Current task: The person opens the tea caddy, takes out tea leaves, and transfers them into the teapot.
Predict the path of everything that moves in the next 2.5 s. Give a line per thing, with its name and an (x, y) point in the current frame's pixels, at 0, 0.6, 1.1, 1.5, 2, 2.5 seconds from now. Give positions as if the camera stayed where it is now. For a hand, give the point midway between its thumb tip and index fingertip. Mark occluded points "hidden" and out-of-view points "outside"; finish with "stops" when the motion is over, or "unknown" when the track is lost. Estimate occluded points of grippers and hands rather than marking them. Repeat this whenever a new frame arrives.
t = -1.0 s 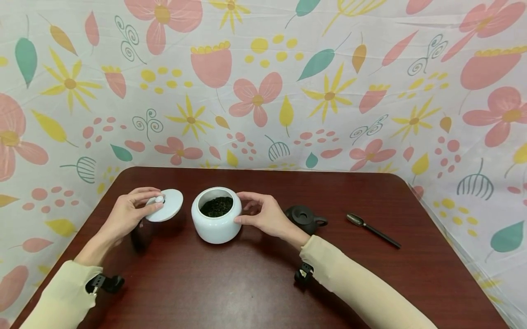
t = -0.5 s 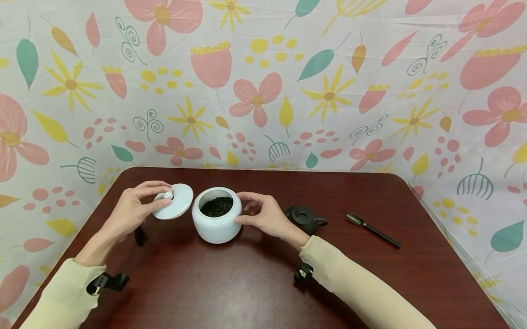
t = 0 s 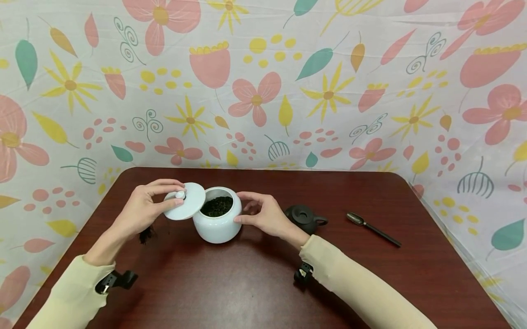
white ceramic tea caddy lid: (184, 200) (204, 199) (213, 199) stops
left hand: (192, 197) (213, 196) (223, 195) stops

